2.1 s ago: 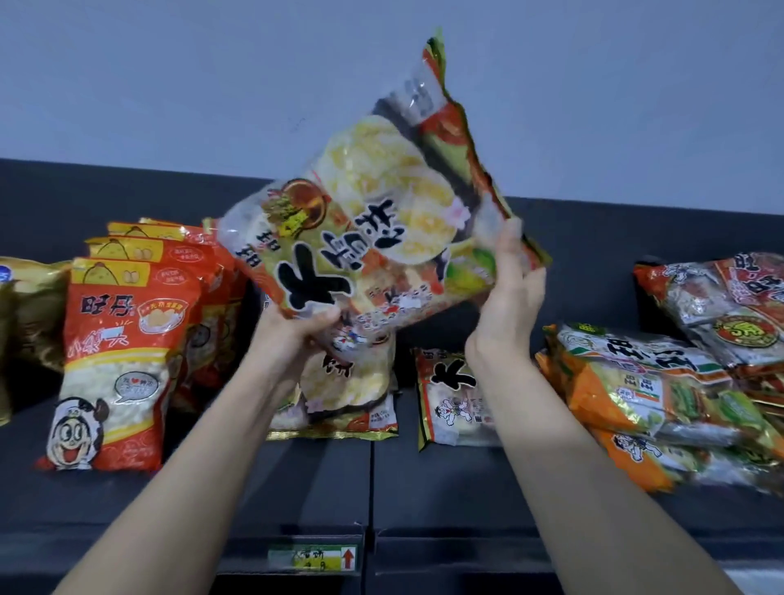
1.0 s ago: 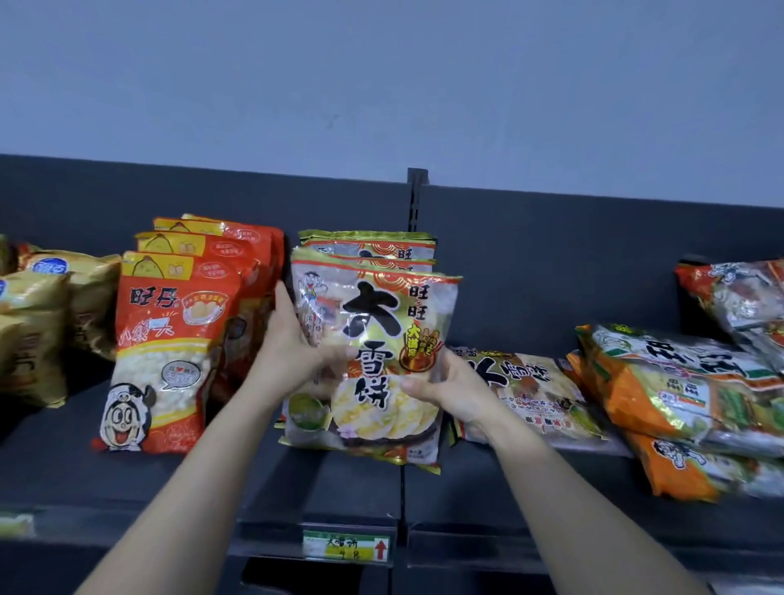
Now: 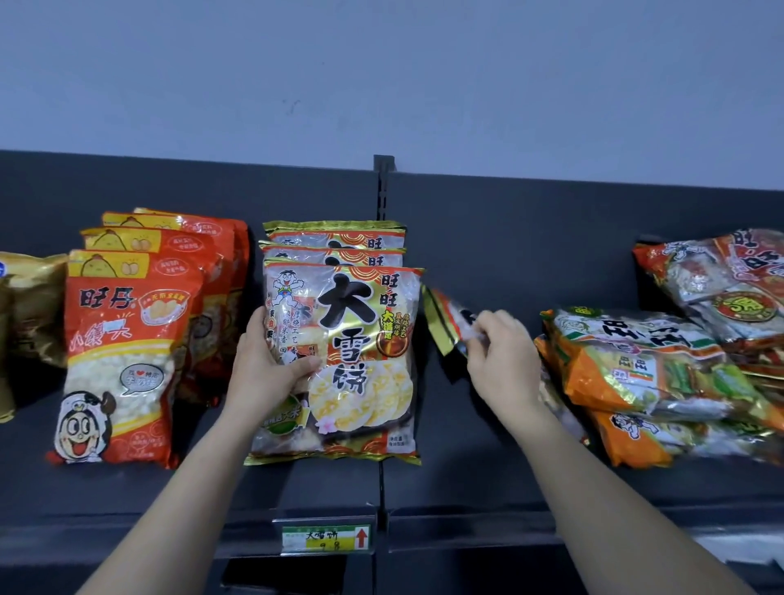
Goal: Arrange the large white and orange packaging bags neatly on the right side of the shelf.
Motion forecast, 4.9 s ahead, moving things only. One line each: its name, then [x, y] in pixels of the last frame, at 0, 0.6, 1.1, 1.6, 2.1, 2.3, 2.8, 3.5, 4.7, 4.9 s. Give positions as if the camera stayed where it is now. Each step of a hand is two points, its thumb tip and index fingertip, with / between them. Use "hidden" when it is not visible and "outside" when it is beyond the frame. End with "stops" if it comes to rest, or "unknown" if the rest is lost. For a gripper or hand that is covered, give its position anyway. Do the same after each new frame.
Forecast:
white rice cracker bag with gold trim: [343, 358] [285, 371] [271, 332] hidden hidden hidden hidden hidden hidden hidden
white rice cracker bag with gold trim: [496, 362] [366, 392] [350, 400] [331, 380] [331, 358] [337, 342] [338, 342] [353, 342] [358, 349] [358, 349]
left hand: [328, 358]/[283, 304] [300, 335]/[279, 309] [317, 386]/[301, 369] [312, 418]/[289, 338] [301, 423]/[287, 340] [312, 405]/[294, 331] [296, 359]/[301, 323] [321, 352]/[302, 310] [336, 429]/[355, 358] [370, 424]/[395, 370]
right hand: [478, 338]/[481, 345] [323, 301]/[334, 313] [335, 336]/[365, 297] [358, 399]/[376, 351] [363, 437]/[379, 353] [364, 417]/[384, 343] [360, 393]/[380, 333] [371, 377]/[417, 309] [441, 403]/[447, 339] [491, 424]/[487, 377]

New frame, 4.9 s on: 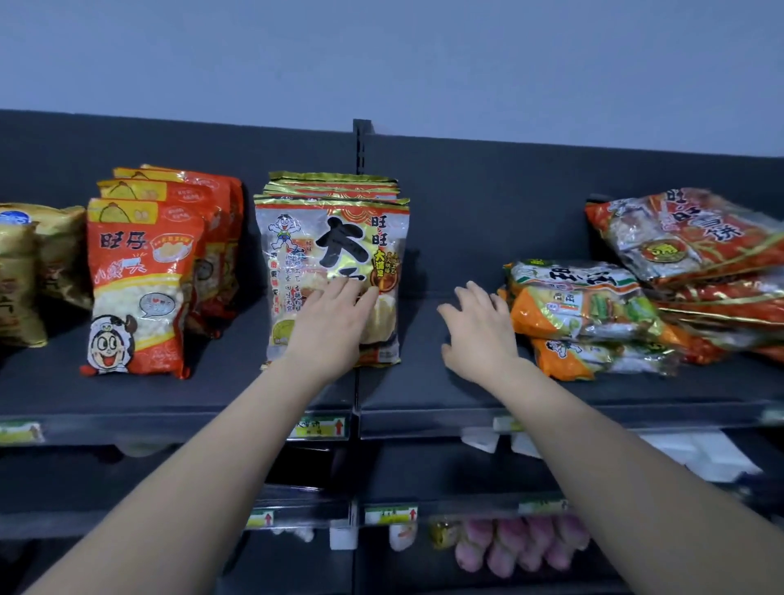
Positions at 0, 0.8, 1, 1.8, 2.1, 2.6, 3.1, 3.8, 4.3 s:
orange and white senbei bag: [582, 303] [549, 304] [518, 306] [490, 336] [489, 339] [473, 327] [464, 333] [462, 337] [460, 288]
orange and white senbei bag: [603, 358] [603, 358] [603, 358] [603, 358] [603, 358] [596, 328] [570, 335] [539, 339] [510, 256]
left hand: [343, 338]/[364, 296] [539, 287]/[514, 273] [531, 286]/[496, 293] [514, 260]/[468, 241] [490, 267]/[469, 278] [434, 263]/[439, 279] [426, 272]/[433, 290] [423, 274]/[427, 293] [429, 263]/[440, 265]
right hand: [441, 339]/[441, 304] [578, 284]/[599, 277] [575, 278]/[583, 253] [547, 269]/[540, 273] [551, 267]/[545, 274] [547, 357]/[548, 341] [529, 291]/[528, 294] [539, 278]/[541, 292] [539, 273]/[531, 265]

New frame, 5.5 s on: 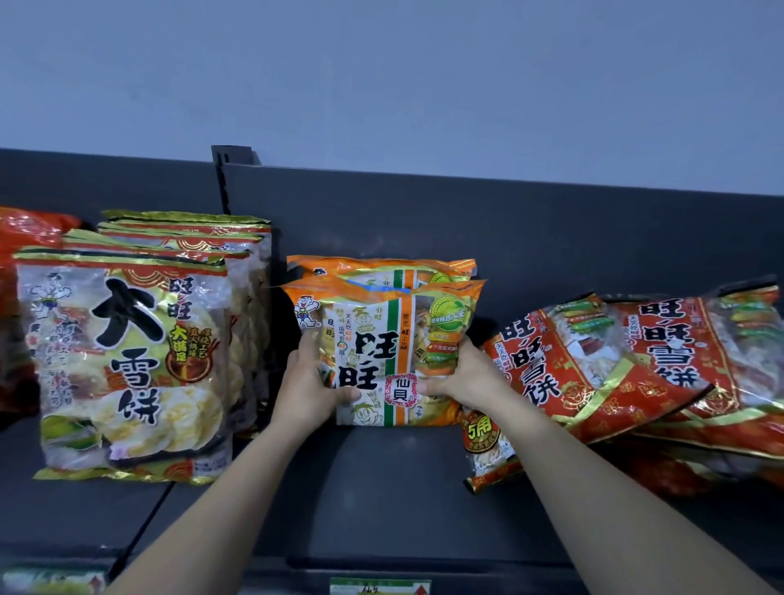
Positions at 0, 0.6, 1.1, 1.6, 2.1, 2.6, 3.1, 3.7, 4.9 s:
orange and white senbei bag: [382, 353] [374, 347] [353, 336] stops
red snow cracker bag: [576, 380] [562, 396] [575, 409] [559, 416] [620, 408] [612, 437] [598, 459] [567, 468] [513, 429]
red snow cracker bag: [692, 362] [692, 362] [692, 362] [660, 363] [685, 370] [624, 325] [627, 329] [596, 355] [483, 334]
red snow cracker bag: [686, 466] [686, 466] [686, 466] [686, 466] [686, 466] [686, 466] [686, 466] [730, 406] [695, 407]
left hand: [370, 396]/[325, 330] [448, 365]/[458, 316] [551, 340]/[522, 312] [562, 326]/[549, 345] [615, 308]/[613, 326] [638, 344]/[625, 347] [690, 369]/[664, 348] [709, 343]/[691, 340] outside/[719, 344]
right hand: [410, 386]/[438, 344] [515, 353]/[551, 317] [621, 379]/[641, 385] [699, 329]/[746, 309] [708, 328]/[702, 323] [739, 307]/[703, 323] [772, 328]/[723, 357] [761, 350]/[756, 364] [742, 439]/[709, 396]

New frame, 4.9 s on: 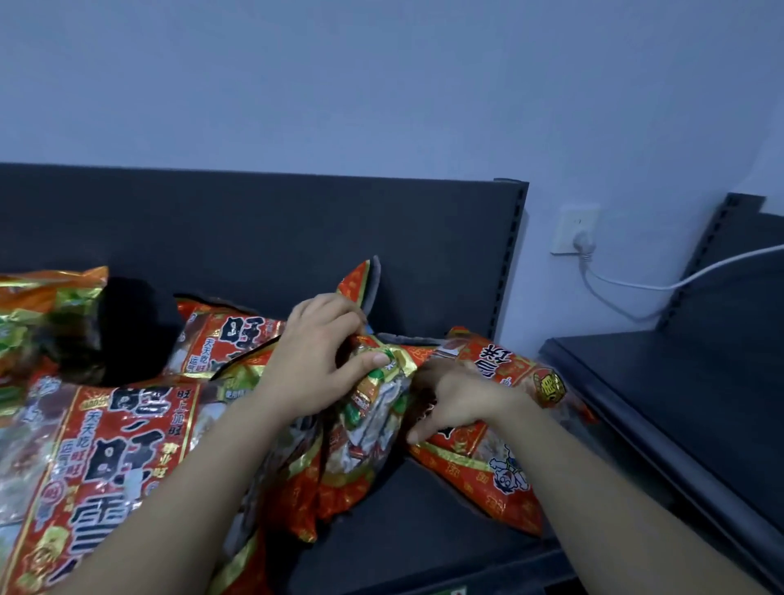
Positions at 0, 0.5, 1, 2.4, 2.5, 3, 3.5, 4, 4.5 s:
red snow cracker bag: [361, 411] [351, 409] [349, 420] [360, 299] [378, 304] [438, 372] [446, 375] [440, 373] [428, 355]
red snow cracker bag: [496, 423] [514, 408] [436, 329] [439, 394] [439, 394] [436, 321] [434, 276] [413, 273] [409, 262]
left hand: [388, 348]/[364, 341] [362, 332]/[344, 339] [362, 333]/[341, 342] [250, 317]/[245, 279] [253, 285]/[237, 255] [378, 333]/[365, 315] [370, 297]/[372, 292] [331, 261]/[333, 269] [375, 332]/[355, 308]
right hand: [410, 437]/[410, 391] [423, 378]/[418, 372] [493, 265]/[493, 271] [382, 283]/[382, 303] [403, 269]/[428, 262] [505, 327]/[505, 313] [513, 285]/[503, 292] [503, 282]/[498, 291] [496, 265]/[490, 277]

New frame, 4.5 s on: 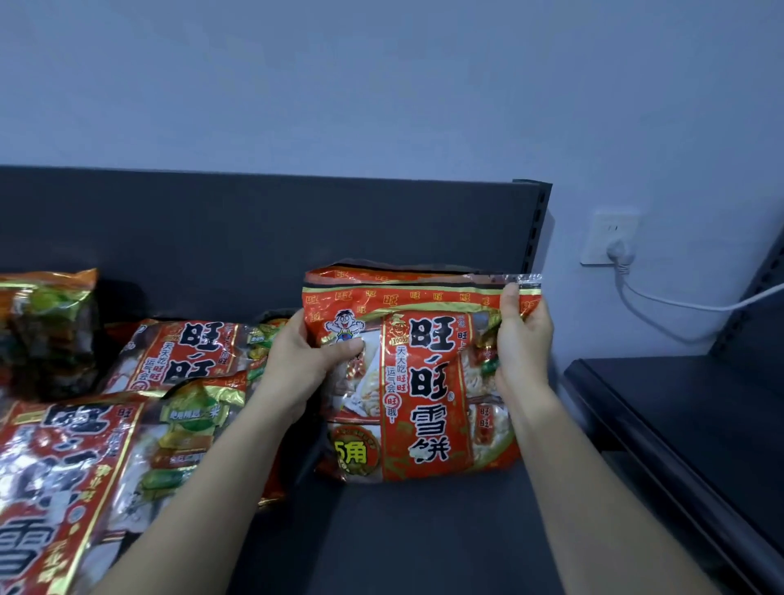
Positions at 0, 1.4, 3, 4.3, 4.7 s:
red snow cracker bag: [80, 485] [127, 502] hidden [223, 479] [220, 474]
red snow cracker bag: [196, 353] [196, 353] hidden hidden [223, 326]
left hand: [363, 348]/[344, 321] [53, 415]/outside unknown
right hand: [505, 279]/[498, 291] [172, 417]/[235, 379] unknown

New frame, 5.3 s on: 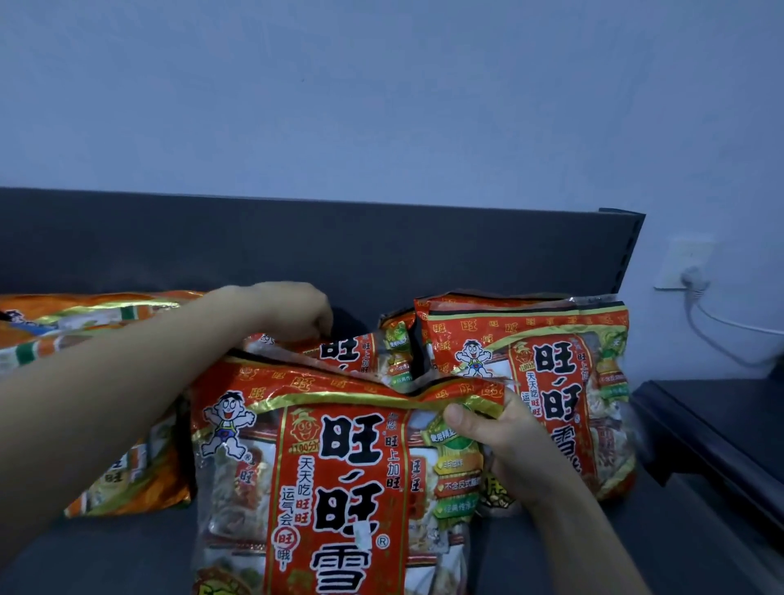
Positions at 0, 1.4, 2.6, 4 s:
red snow cracker bag: [341, 491] [310, 428] [326, 404] [325, 407]
red snow cracker bag: [343, 350] [324, 305] stops
left hand: [312, 329]/[325, 334] [301, 362]/[285, 287] [312, 458]/[227, 371] [475, 480]/[450, 400]
right hand: [442, 424]/[432, 390] [382, 372]/[420, 321] [412, 436]/[452, 376] [563, 478]/[611, 402]

